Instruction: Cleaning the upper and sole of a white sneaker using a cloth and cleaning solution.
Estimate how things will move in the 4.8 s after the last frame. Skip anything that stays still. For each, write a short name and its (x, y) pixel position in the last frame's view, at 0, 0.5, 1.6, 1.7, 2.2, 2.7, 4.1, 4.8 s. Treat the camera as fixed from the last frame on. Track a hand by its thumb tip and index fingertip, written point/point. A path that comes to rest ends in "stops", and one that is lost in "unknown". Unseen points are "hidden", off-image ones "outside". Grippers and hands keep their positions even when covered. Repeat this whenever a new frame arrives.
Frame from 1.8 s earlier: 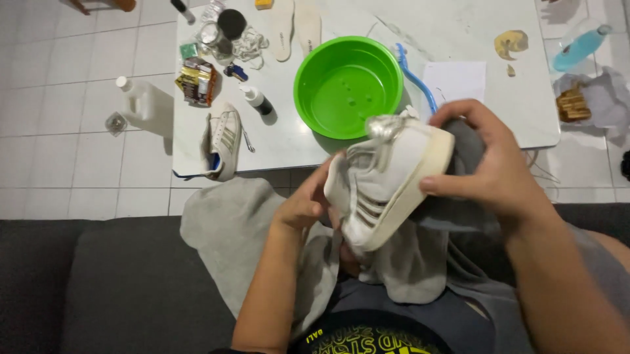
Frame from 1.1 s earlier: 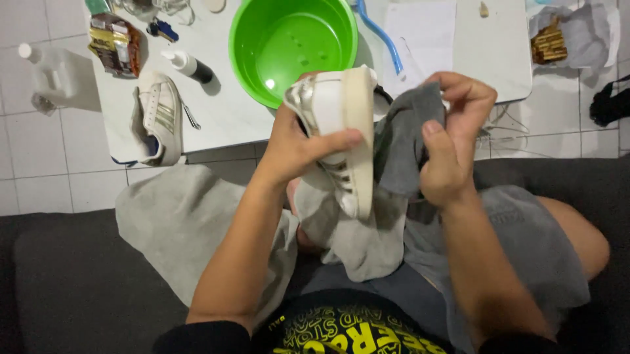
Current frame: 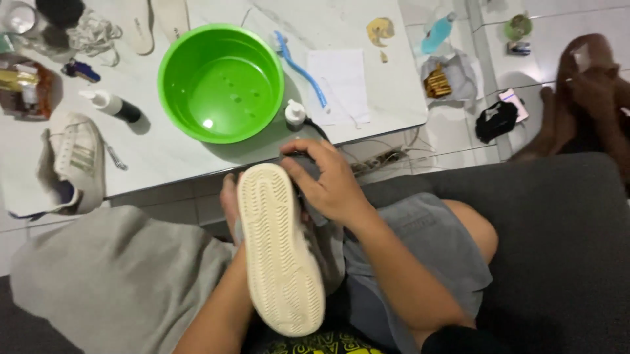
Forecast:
white sneaker with cream sole: (279, 248) (264, 238) (246, 244) (238, 252) (207, 257) (222, 242) (264, 230) (264, 229)
dark gray cloth: (313, 187) (321, 179) (336, 153) (312, 160) (306, 180) (287, 185) (255, 183) (263, 175)
left hand: (286, 194)/(289, 166) (258, 171)/(276, 167) (213, 159)/(240, 166) (213, 166)/(254, 169) (157, 180)/(244, 190) (189, 166)/(228, 163) (236, 167)/(224, 176) (233, 166)/(225, 175)
right hand: (284, 161)/(281, 151) (325, 165)/(339, 174) (360, 157)/(358, 130) (331, 178)/(324, 158) (334, 172)/(348, 144) (313, 206)/(316, 189) (240, 168)/(237, 164) (242, 178)/(234, 171)

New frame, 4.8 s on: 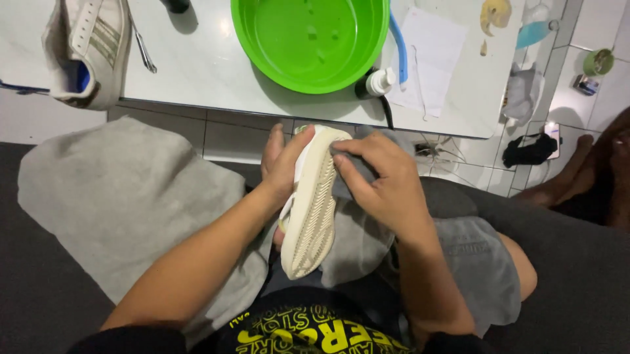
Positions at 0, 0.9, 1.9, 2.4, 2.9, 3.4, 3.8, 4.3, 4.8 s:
white sneaker with cream sole: (312, 202) (317, 201) (316, 201) (314, 201) (289, 186) (266, 196) (293, 199) (296, 197) (293, 202)
dark gray cloth: (364, 162) (370, 162) (383, 187) (403, 222) (344, 257) (333, 199) (340, 201) stops
left hand: (309, 127)/(279, 124) (318, 130)/(279, 124) (310, 129)/(279, 126) (300, 123)/(295, 141) (272, 106)/(313, 118) (262, 104)/(305, 112) (273, 103)/(316, 112) (268, 107)/(315, 113) (275, 121)/(321, 134)
right hand: (336, 156)/(331, 145) (357, 146)/(360, 133) (401, 168)/(394, 154) (492, 232)/(461, 222) outside/(377, 324) (333, 154)/(327, 140) (338, 145)/(337, 126) (343, 145)/(333, 123) (339, 155)/(331, 126)

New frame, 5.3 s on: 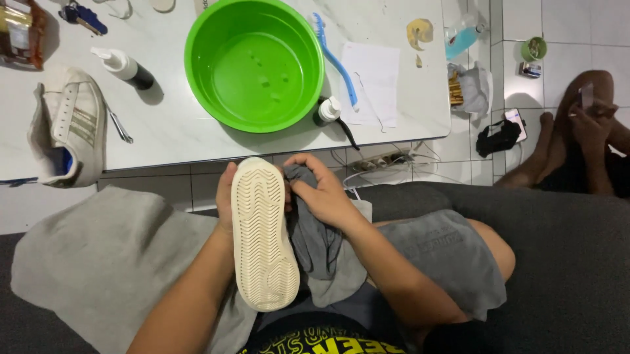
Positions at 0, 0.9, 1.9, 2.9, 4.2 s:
white sneaker with cream sole: (263, 234) (263, 236) (268, 244) (288, 243) (282, 231)
dark gray cloth: (315, 226) (313, 225) (317, 232) (340, 229) (340, 229)
thin metal wire pick: (370, 101) (370, 101) (370, 101) (370, 101) (362, 121)
left hand: (231, 169)/(278, 172) (228, 168)/(272, 175) (254, 178)/(260, 167) (265, 161)/(243, 164) (265, 163)/(280, 175)
right hand: (296, 181)/(287, 162) (292, 183)/(282, 162) (286, 194)/(284, 175) (376, 103)/(381, 91) (374, 117)/(358, 113)

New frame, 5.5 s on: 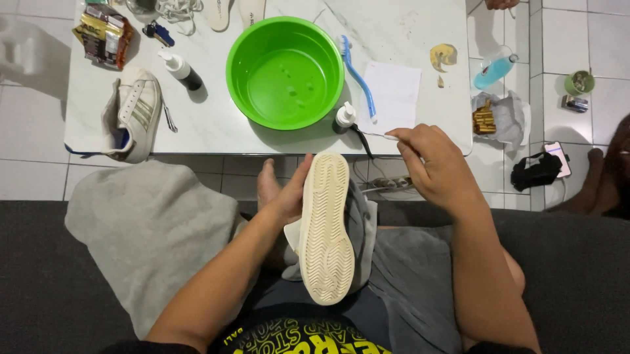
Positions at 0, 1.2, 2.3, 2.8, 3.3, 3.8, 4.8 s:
white sneaker with cream sole: (326, 228) (307, 221) (310, 214) (309, 215) (314, 218) stops
thin metal wire pick: (390, 137) (374, 134) (360, 153) (359, 158) stops
left hand: (295, 155)/(306, 162) (301, 155)/(333, 169) (299, 148)/(332, 171) (298, 151)/(331, 171) (301, 152)/(336, 170) (302, 157)/(339, 175) (299, 153)/(332, 170)
right hand: (402, 144)/(390, 135) (376, 128)/(368, 125) (351, 152)/(349, 150) (351, 154)/(346, 154) (350, 159)/(346, 154) (353, 159)/(352, 155) (354, 159)/(353, 156)

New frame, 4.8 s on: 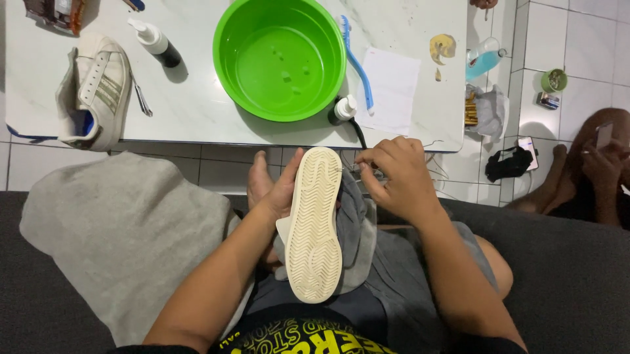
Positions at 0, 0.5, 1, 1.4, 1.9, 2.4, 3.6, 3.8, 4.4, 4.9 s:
white sneaker with cream sole: (314, 224) (316, 225) (317, 224) (317, 225) (319, 225) (319, 225) (278, 217) (279, 212) (288, 214) (291, 213)
thin metal wire pick: (366, 163) (375, 163) (373, 164) (373, 163) (375, 165) (378, 163) (358, 148) (362, 119) (369, 105) (390, 106)
left hand: (296, 154)/(331, 172) (294, 152)/(327, 170) (294, 152)/(325, 169) (293, 152)/(324, 169) (290, 151)/(319, 166) (291, 152)/(317, 168) (291, 130)/(292, 158) (279, 138)/(270, 157) (278, 140)/(274, 151) (285, 139)/(257, 150)
right hand: (360, 165)/(358, 162) (366, 164)/(363, 159) (365, 166)/(362, 160) (365, 166)/(362, 162) (366, 166)/(364, 159) (369, 162)/(367, 159) (354, 143)/(347, 144) (361, 118)/(352, 109) (376, 115)/(368, 96) (400, 122)/(399, 101)

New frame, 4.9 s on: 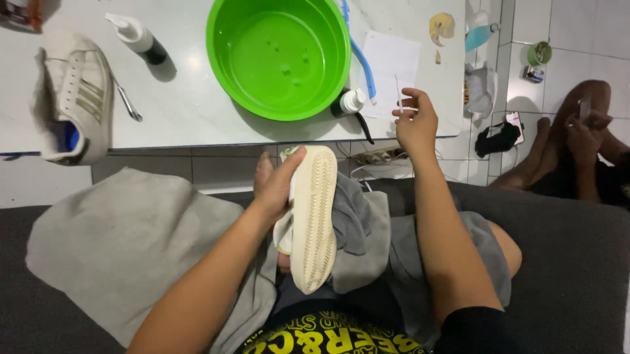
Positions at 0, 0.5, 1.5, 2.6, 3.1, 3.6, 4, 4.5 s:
white sneaker with cream sole: (310, 218) (311, 219) (310, 245) (309, 251) (304, 245) (299, 240) (314, 246) (318, 253)
dark gray cloth: (349, 214) (349, 214) (349, 214) (361, 205) (358, 208) (338, 196) (351, 221) (352, 218)
thin metal wire pick: (399, 98) (383, 87) stops
left hand: (302, 145)/(266, 153) (301, 149)/(266, 155) (289, 173)/(264, 157) (309, 202)/(336, 185) (271, 175)/(311, 153) (286, 163)/(289, 177) (305, 171)/(262, 155) (321, 185)/(335, 198)
right hand: (408, 114)/(407, 92) (396, 99)/(393, 77) (313, 201)/(308, 171) (361, 168)/(365, 168) (359, 163)/(367, 164) (314, 212)/(311, 200) (330, 209)/(339, 194) (325, 229)/(326, 221)

